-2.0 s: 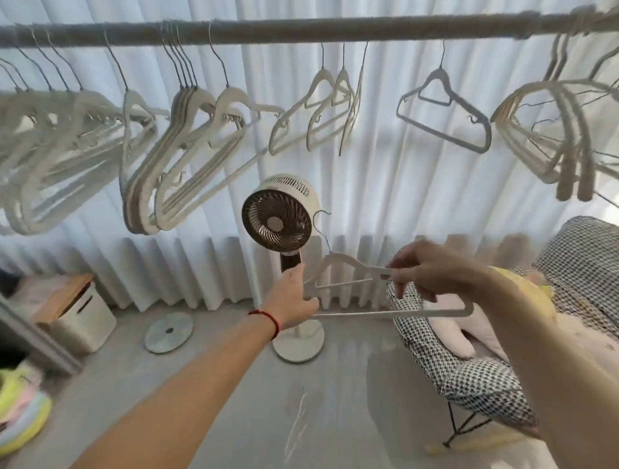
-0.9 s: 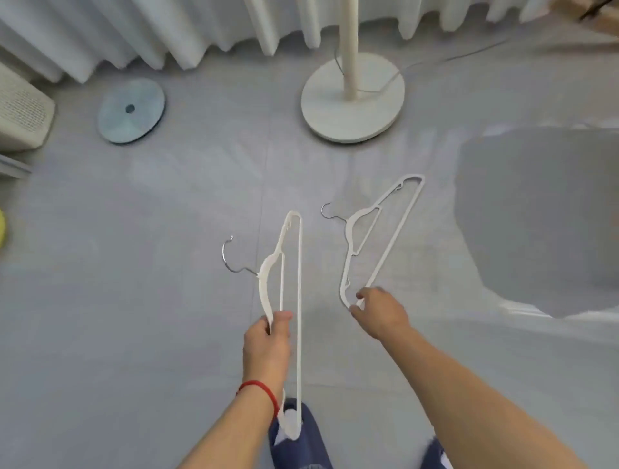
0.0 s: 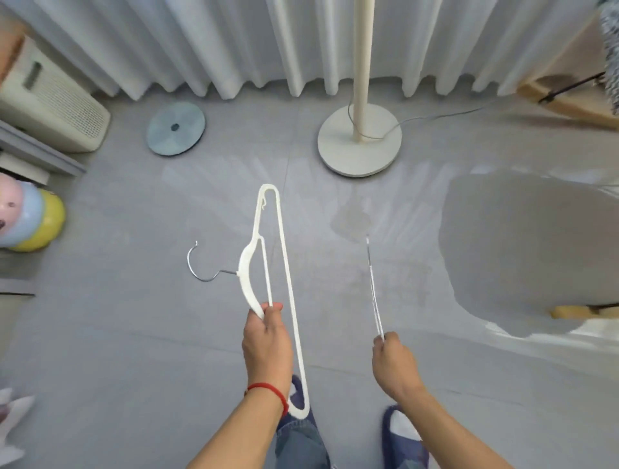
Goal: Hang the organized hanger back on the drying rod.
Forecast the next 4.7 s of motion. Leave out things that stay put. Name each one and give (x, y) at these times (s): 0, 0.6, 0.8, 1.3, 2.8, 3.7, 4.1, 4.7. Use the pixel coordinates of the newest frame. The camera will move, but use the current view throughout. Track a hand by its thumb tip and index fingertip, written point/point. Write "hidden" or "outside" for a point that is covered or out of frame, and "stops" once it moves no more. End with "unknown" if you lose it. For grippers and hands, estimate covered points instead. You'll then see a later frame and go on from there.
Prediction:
white plastic hanger with metal hook: (271, 290) (346, 214) hidden hidden hidden hidden hidden hidden
white plastic hanger with metal hook: (375, 300) (376, 260) hidden hidden hidden hidden hidden hidden

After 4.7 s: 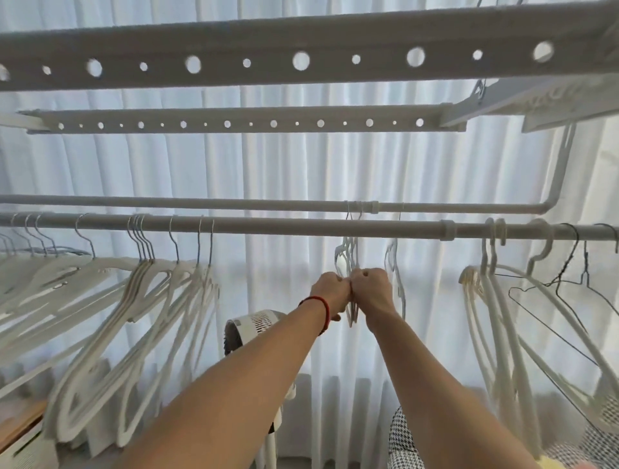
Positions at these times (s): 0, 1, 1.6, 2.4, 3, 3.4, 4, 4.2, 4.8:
white plastic hanger with metal hook: (344, 276) (280, 340) (219, 372) (231, 333) (219, 330) stops
white plastic hanger with metal hook: (354, 280) (386, 329) (290, 344) (263, 328) stops
white plastic hanger with metal hook: (356, 256) (356, 256) (356, 256) (356, 256) (353, 260) (341, 265) (360, 371) (348, 468) outside
white plastic hanger with metal hook: (397, 271) (397, 271) (397, 271) (397, 271) (392, 264) (382, 263) (375, 373) outside outside
left hand: (350, 279)/(350, 291) (266, 346)/(266, 369) (155, 388)/(142, 420) (202, 371)/(199, 372) (336, 272)/(328, 256) (333, 257)/(336, 262) (359, 369)/(361, 375) (340, 449)/(349, 465) outside
right hand: (359, 273)/(352, 285) (382, 355)/(370, 370) (276, 374)/(248, 376) (265, 354)/(249, 362) (359, 260)/(372, 267) (383, 251)/(381, 252) (369, 379)/(356, 380) outside/(328, 463) outside

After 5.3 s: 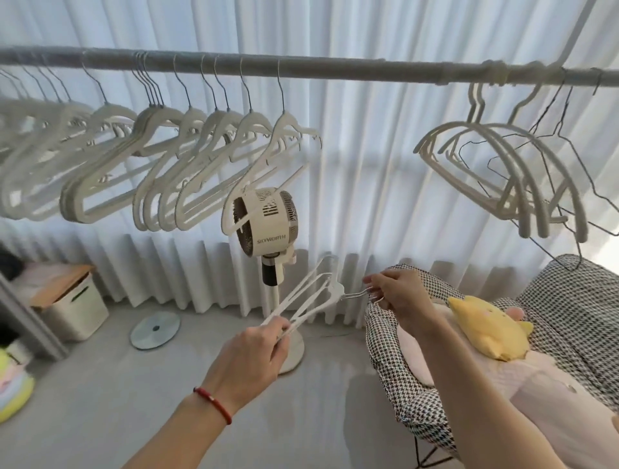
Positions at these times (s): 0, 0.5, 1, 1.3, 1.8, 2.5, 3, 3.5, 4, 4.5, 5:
white plastic hanger with metal hook: (305, 305) (334, 291) (365, 266) (368, 219) (334, 175) (316, 174) (315, 166) stops
white plastic hanger with metal hook: (311, 311) (350, 293) (375, 266) (378, 217) (342, 170) stops
pair of cream plastic hangers: (479, 169) (479, 169) (479, 169) (479, 169) (479, 169) (479, 169) (470, 170) (442, 203) (372, 176) (394, 173) (478, 150)
left hand: (289, 333)/(291, 330) (293, 289)/(293, 286) (324, 219)/(326, 216) (338, 187)/(344, 180) (331, 128)/(341, 159) (368, 156)/(361, 129) (501, 152)/(490, 167) (456, 183)/(461, 184) (362, 144)/(344, 147) (310, 103)/(313, 114) (383, 119)/(384, 76)
right hand: (373, 282)/(363, 285) (367, 295)/(361, 282) (398, 260)/(395, 271) (362, 174)/(359, 191) (318, 131)/(310, 141) (422, 122)/(418, 116) (544, 166)/(540, 149) (536, 162)/(527, 149) (425, 186)/(428, 168) (448, 170)/(447, 201) (520, 97)/(494, 122)

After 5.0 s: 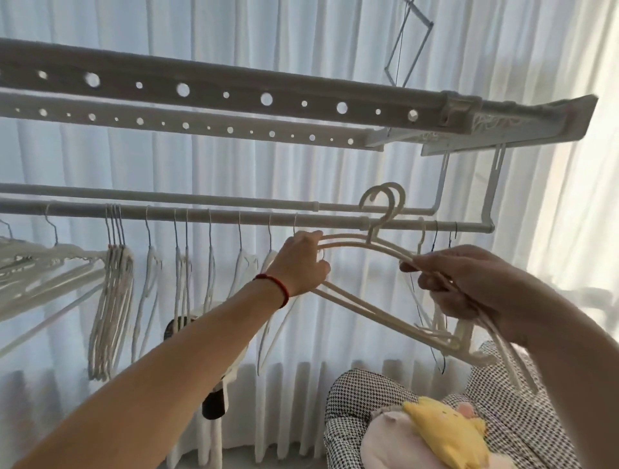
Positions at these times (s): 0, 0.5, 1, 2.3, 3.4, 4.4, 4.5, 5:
white plastic hanger with metal hook: (285, 305) (295, 291) (294, 300) (314, 301) (323, 300) stops
pair of cream plastic hangers: (397, 290) (434, 315) (345, 278) (353, 294) stops
cream plastic hanger: (426, 300) (426, 300) (426, 300) (422, 276) (451, 284) stops
thin dark wire hanger: (433, 305) (433, 305) (433, 305) (433, 305) (438, 302) (368, 301) (359, 298) (358, 307)
thin dark wire hanger: (453, 285) (453, 285) (453, 285) (453, 285) (460, 295) (442, 289) (437, 285) (424, 280)
left hand: (324, 262)/(320, 229) (293, 299)/(290, 259) (292, 287)/(284, 258) (342, 285)/(321, 261) (474, 292)/(455, 298) (365, 277)/(376, 281) (357, 278)/(369, 281) (388, 274)/(377, 264)
right hand: (415, 262)/(403, 275) (471, 291)/(455, 303) (351, 255)/(348, 261) (422, 259)/(419, 270) (480, 308)/(467, 299) (464, 295)/(449, 285) (464, 293)/(447, 282) (473, 264)/(463, 264)

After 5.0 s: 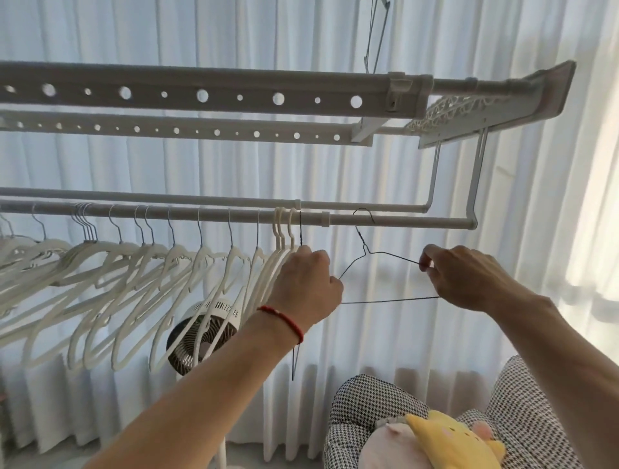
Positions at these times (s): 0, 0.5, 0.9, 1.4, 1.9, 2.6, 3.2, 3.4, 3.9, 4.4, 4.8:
thin dark wire hanger: (297, 305) (292, 296) (296, 280) (292, 296) (292, 296) hidden hidden hidden hidden hidden hidden
thin dark wire hanger: (377, 278) (369, 307) (344, 330) (309, 280) (300, 295) hidden hidden hidden hidden hidden hidden
left hand: (328, 271)/(322, 261) (348, 298)/(335, 293) (330, 295)/(314, 281) (301, 255)/(315, 263) (313, 277)/(313, 281) outside outside outside outside outside outside
right hand: (434, 262)/(426, 263) (416, 260)/(413, 266) (415, 277)/(409, 284) (345, 266)/(340, 246) (339, 274)/(326, 264) outside outside outside outside outside outside

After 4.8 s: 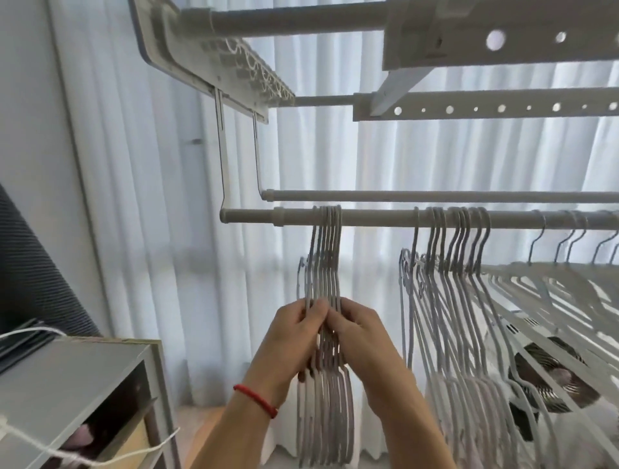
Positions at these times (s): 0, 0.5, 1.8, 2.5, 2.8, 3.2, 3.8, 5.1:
bunch of silver metal hangers: (324, 338) (304, 337) (300, 341) (304, 338) (293, 340) stops
bunch of silver metal hangers: (455, 343) (455, 343) (455, 343) (455, 343) (455, 343) (469, 345) (433, 350) (384, 346)
silver metal hanger: hidden hidden hidden hidden hidden hidden (466, 352) (446, 336)
left hand: (326, 297)/(336, 317) (306, 307)/(314, 320) (297, 316)/(302, 318) (313, 301)/(290, 280) (462, 314)/(440, 303) (486, 328)/(482, 331) (456, 323)/(451, 331) (403, 316)/(400, 328)
right hand: (324, 305)/(311, 321) (311, 323)/(296, 305) (308, 320)/(290, 308) (372, 312)/(368, 277) (483, 310)/(488, 282) (500, 334)/(494, 339) (474, 338)/(465, 339) (444, 322)/(427, 300)

